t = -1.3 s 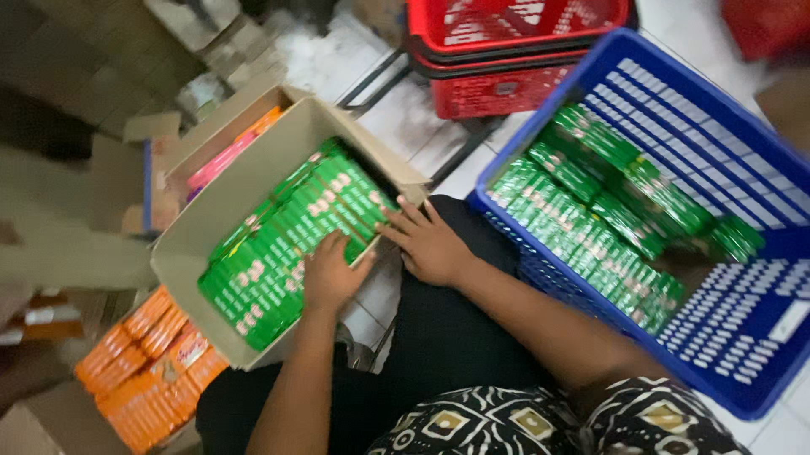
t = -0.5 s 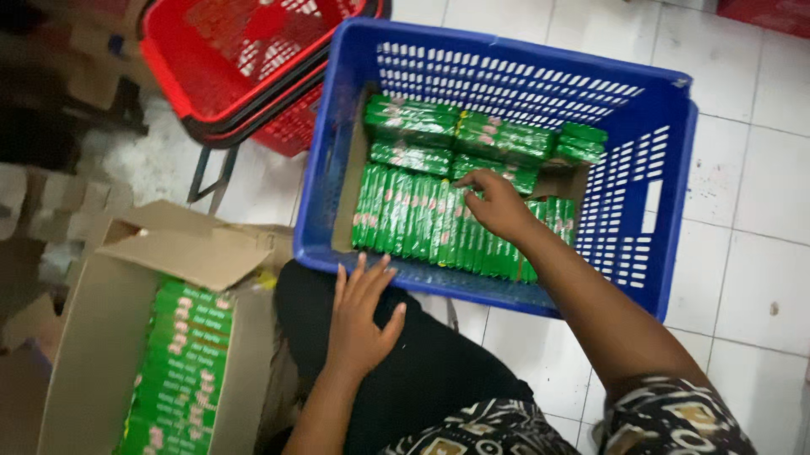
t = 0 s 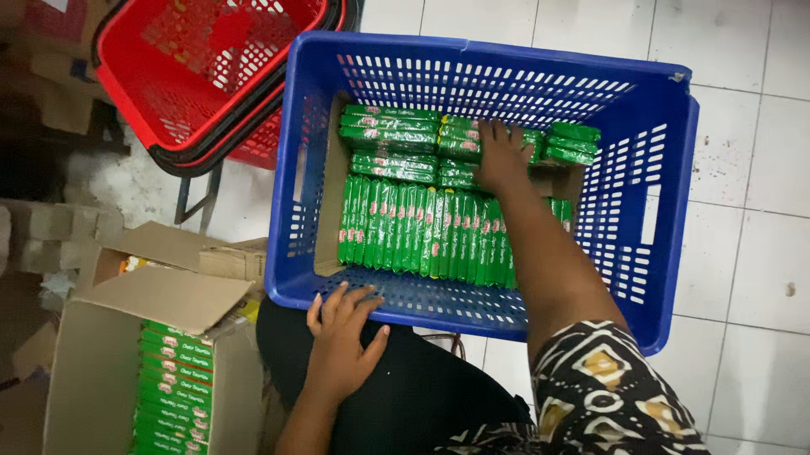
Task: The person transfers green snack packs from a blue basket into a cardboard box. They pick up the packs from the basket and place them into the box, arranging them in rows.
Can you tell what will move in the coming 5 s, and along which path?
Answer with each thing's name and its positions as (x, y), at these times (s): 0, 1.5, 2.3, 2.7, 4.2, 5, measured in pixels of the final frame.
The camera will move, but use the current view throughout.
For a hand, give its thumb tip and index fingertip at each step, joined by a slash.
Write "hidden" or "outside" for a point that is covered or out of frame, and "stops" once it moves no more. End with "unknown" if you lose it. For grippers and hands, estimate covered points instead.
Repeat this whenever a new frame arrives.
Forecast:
bunch of green wafer packs: (490, 139) (346, 284) outside outside (111, 445) outside
left hand: (385, 331)/(381, 302) outside outside outside outside outside
right hand: (479, 171)/(481, 120) (344, 288)/(335, 298) outside outside outside/(64, 425) outside

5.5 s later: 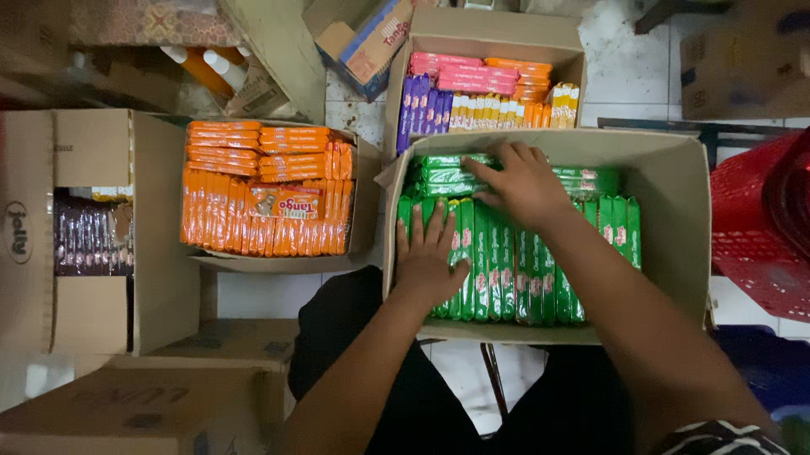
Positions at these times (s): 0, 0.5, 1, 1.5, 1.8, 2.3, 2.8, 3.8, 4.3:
left hand: (463, 259)/(453, 213) (468, 266)/(452, 218) (466, 268)/(452, 216) (468, 273)/(453, 223) (467, 284)/(456, 233) (528, 284)/(523, 238) (528, 303)/(528, 287) outside outside
right hand: (481, 192)/(466, 159) (452, 193)/(434, 173) (508, 181)/(526, 165) (499, 221)/(522, 223) (514, 237)/(522, 222) (582, 240)/(583, 219) (608, 303)/(602, 277) outside outside

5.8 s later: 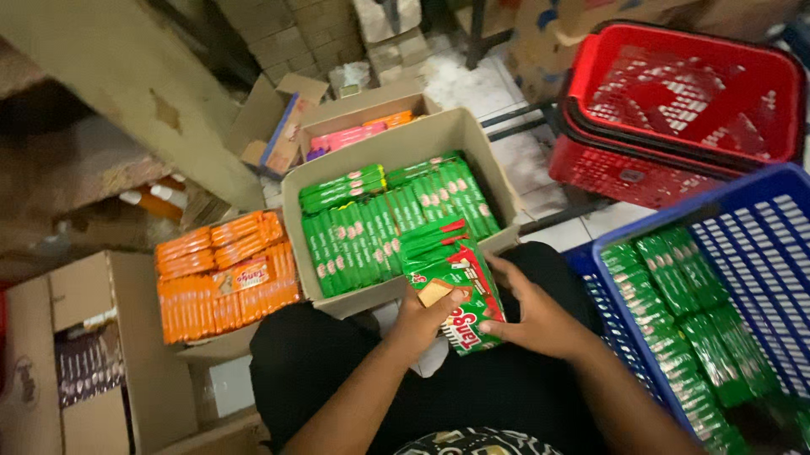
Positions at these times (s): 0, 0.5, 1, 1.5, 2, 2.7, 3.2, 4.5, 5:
bunch of green wafer packs: (452, 284) (425, 168) (430, 152) (425, 152) (426, 164) stops
bunch of green wafer packs: (805, 438) (805, 438) (805, 438) (805, 438) (805, 438) (805, 438) (805, 438) outside outside
left hand: (468, 301)/(457, 278) (366, 219)/(348, 195) (353, 207)/(331, 185) (356, 210)/(333, 186) (353, 219)/(334, 199) (369, 280)/(364, 278) (543, 319)/(553, 306) (669, 401)/(691, 383) (679, 401)/(689, 364)
right hand: (481, 331)/(487, 261) (449, 190)/(441, 152) (443, 152)/(428, 132) (406, 166)/(400, 142) (397, 193)/(401, 167) (447, 251)/(453, 251) (640, 357)/(629, 350) outside outside

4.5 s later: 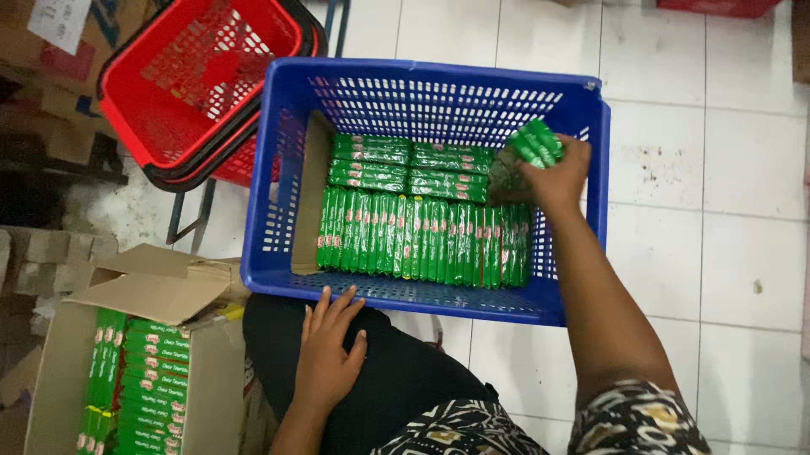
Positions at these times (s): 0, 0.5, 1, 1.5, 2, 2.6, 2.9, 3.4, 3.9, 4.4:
bunch of green wafer packs: (529, 154) (385, 246) outside outside outside outside (142, 450) outside stops
left hand: (362, 333)/(363, 300) (333, 361)/(319, 320) outside outside outside outside outside outside outside (296, 432)/(297, 396)
right hand: (526, 163)/(553, 138) (478, 148)/(473, 151) (220, 352)/(239, 325) outside outside outside outside/(145, 428) outside/(188, 454) outside (366, 301)/(363, 300)

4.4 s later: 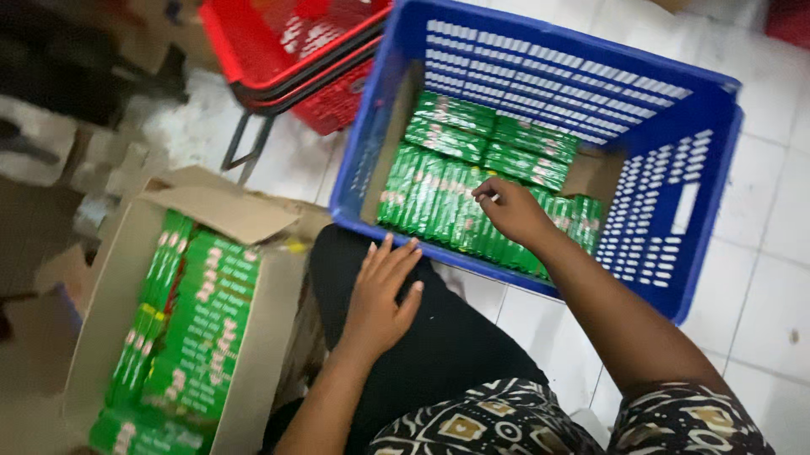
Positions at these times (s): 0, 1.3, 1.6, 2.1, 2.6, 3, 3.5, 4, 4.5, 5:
bunch of green wafer packs: (581, 230) (579, 243) (592, 227) (510, 204) (498, 199) (434, 193) (247, 309) (334, 228) (311, 244) (162, 399)
left hand: (415, 285)/(420, 254) (460, 265)/(464, 236) (461, 266)/(465, 237) (451, 278)/(458, 246) (441, 282)/(450, 255) (341, 336)/(350, 322) outside/(185, 444) (313, 331)/(300, 293) (296, 339)/(286, 309) (288, 346)/(285, 321)
right hand: (481, 196)/(474, 197) (584, 209)/(596, 195) (589, 208)/(614, 190) (508, 220)/(503, 183) (508, 224)/(519, 189) (441, 223)/(462, 160) (252, 316)/(241, 254) (325, 246)/(328, 196) (309, 291)/(303, 249) (320, 309)/(304, 281)

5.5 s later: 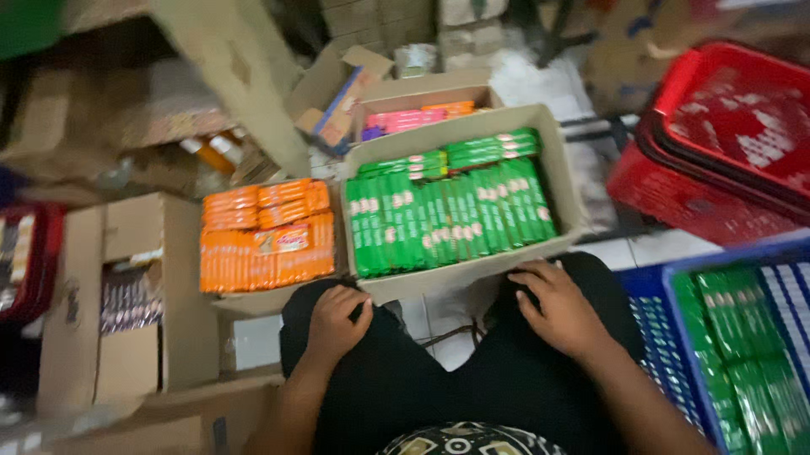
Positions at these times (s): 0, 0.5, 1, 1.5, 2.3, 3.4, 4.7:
bunch of green wafer packs: outside outside outside outside outside (610, 346) (423, 209)
left hand: (374, 299)/(377, 298) (586, 347)/(597, 343) (667, 416)/(699, 390) (662, 414)/(687, 388) (667, 391)/(684, 385) (522, 344)/(527, 329) (364, 291)/(352, 258)
right hand: (520, 297)/(511, 283) (618, 361)/(606, 339) (780, 444)/(795, 447) (734, 450)/outside outside (620, 316)/(656, 275) (407, 208)/(414, 179)

